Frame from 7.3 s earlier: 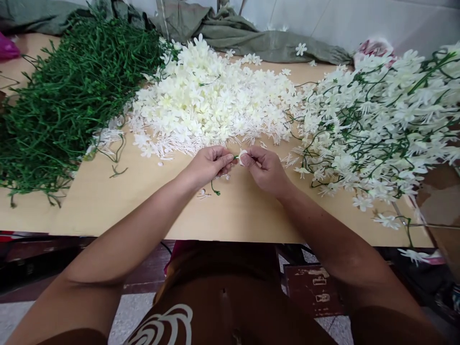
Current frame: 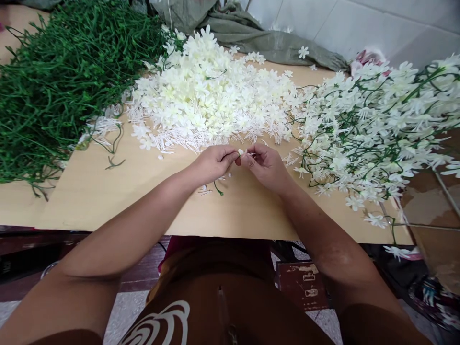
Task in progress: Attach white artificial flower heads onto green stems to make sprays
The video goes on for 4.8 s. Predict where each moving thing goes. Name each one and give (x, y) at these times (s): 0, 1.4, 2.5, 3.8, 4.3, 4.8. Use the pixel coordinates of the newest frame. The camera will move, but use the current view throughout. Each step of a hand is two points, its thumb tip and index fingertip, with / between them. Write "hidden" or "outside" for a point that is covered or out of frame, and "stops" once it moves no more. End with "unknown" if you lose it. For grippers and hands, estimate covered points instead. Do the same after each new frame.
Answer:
green forked stem: (216, 179) (199, 145) (202, 158) (207, 159) (213, 157) (212, 161)
white flower head: (241, 154) (229, 150) (226, 172) (227, 167) (227, 163) (230, 169)
white flower head: hidden hidden (225, 130) (225, 137) (229, 145) (230, 145)
left hand: (239, 154)/(235, 165) (206, 117)/(205, 122) (215, 131)/(219, 140) (221, 137)/(215, 143) (229, 149)/(220, 151) (229, 145)/(226, 148)
right hand: (238, 159)/(242, 161) (254, 135)/(249, 133) (229, 129)/(234, 127) (238, 137)/(228, 138) (238, 144)/(234, 145) (235, 142)/(234, 148)

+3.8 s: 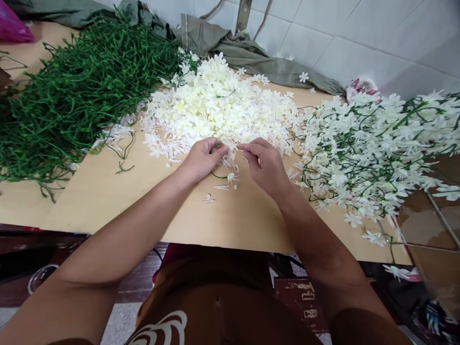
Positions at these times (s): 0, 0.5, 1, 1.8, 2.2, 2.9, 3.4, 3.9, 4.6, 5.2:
green forked stem: (213, 169) (219, 167) (218, 172) (218, 170) (217, 169) (218, 169) (223, 171) (219, 172) stops
white flower head: (231, 177) (232, 174) (235, 179) (236, 182) (238, 182) (237, 182) (247, 187) (239, 185) (241, 190) (240, 194)
white flower head: (232, 149) (235, 157) (236, 157) (237, 155) (238, 154) (239, 149) (242, 155) (237, 157) (242, 157) (242, 158)
left hand: (228, 149)/(222, 155) (235, 161)/(226, 162) (235, 157)/(231, 160) (237, 156)/(233, 153) (239, 153)/(234, 150) (240, 153)/(231, 156) (248, 158)/(238, 158) (239, 157)/(231, 161) (245, 158)/(237, 161) (241, 161)/(238, 162)
right hand: (244, 151)/(234, 151) (243, 156)/(239, 157) (241, 155)/(239, 160) (235, 153)/(240, 156) (240, 149)/(243, 154) (252, 142)/(240, 146) (248, 157)/(246, 160) (237, 155)/(246, 162) (229, 164)/(236, 159) (241, 156)/(246, 168)

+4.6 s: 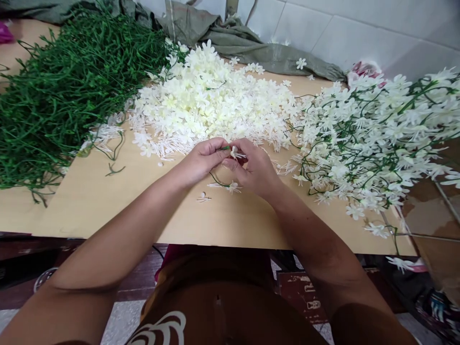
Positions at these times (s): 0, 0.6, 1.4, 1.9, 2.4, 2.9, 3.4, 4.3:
green forked stem: (212, 172) (212, 173) (215, 176) (213, 176) (209, 176) (208, 180) (209, 179) (210, 184)
white flower head: (234, 188) (233, 192) (236, 194) (232, 193) (230, 190) (230, 192) (230, 193) (229, 198)
white flower head: (235, 152) (234, 154) (235, 154) (233, 156) (231, 158) (227, 161) (230, 157) (228, 163)
left hand: (237, 153)/(229, 157) (233, 157)/(230, 158) (236, 151)/(220, 166) (235, 151)/(217, 167) (238, 155)/(214, 169) (230, 161)/(215, 171) (236, 159)/(217, 170) (237, 164)/(220, 177)
right hand: (220, 161)/(228, 155) (231, 152)/(240, 165) (234, 149)/(243, 163) (228, 155)/(238, 164) (225, 160)/(236, 167) (221, 161)/(232, 171) (225, 159)/(235, 169) (220, 173)/(233, 178)

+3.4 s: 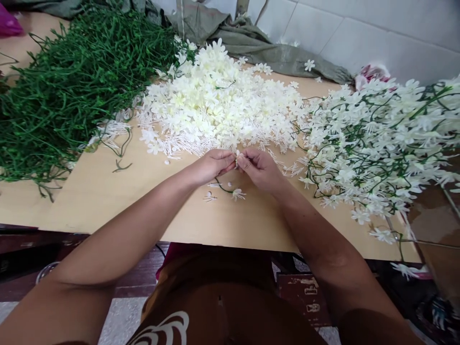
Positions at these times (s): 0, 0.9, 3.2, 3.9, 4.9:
green forked stem: (123, 145) (123, 145) (123, 145) hidden (223, 138)
left hand: (245, 159)/(225, 170) (247, 164)/(228, 177) (232, 153)/(234, 161) unknown
right hand: (235, 159)/(243, 170) (229, 173)/(240, 178) (128, 164)/(126, 156) (163, 131)/(138, 125) (230, 150)/(223, 146)

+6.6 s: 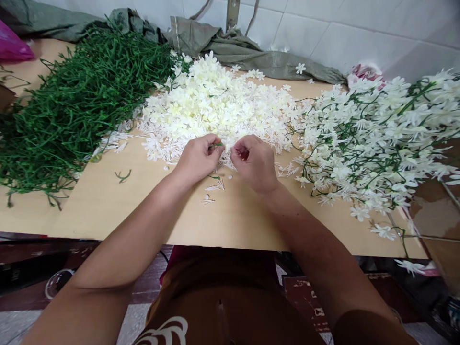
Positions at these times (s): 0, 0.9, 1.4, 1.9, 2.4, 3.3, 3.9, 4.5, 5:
green forked stem: (213, 165) (208, 165) (208, 168) (203, 170) (206, 177) (205, 183) (205, 184) (205, 182) (207, 181)
left hand: (223, 149)/(219, 153) (225, 148)/(224, 149) (226, 150)/(224, 155) (223, 149)/(219, 161) (236, 155)/(217, 168) (233, 162)/(216, 170) (227, 162)/(216, 173) (232, 158)/(218, 169) (230, 157)/(219, 169)
right hand: (235, 148)/(235, 153) (230, 149)/(235, 152) (223, 157)/(233, 162) (230, 148)/(240, 162) (230, 152)/(242, 165) (224, 156)/(233, 170) (222, 160)/(231, 173) (226, 155)/(230, 170) (227, 154)/(234, 168)

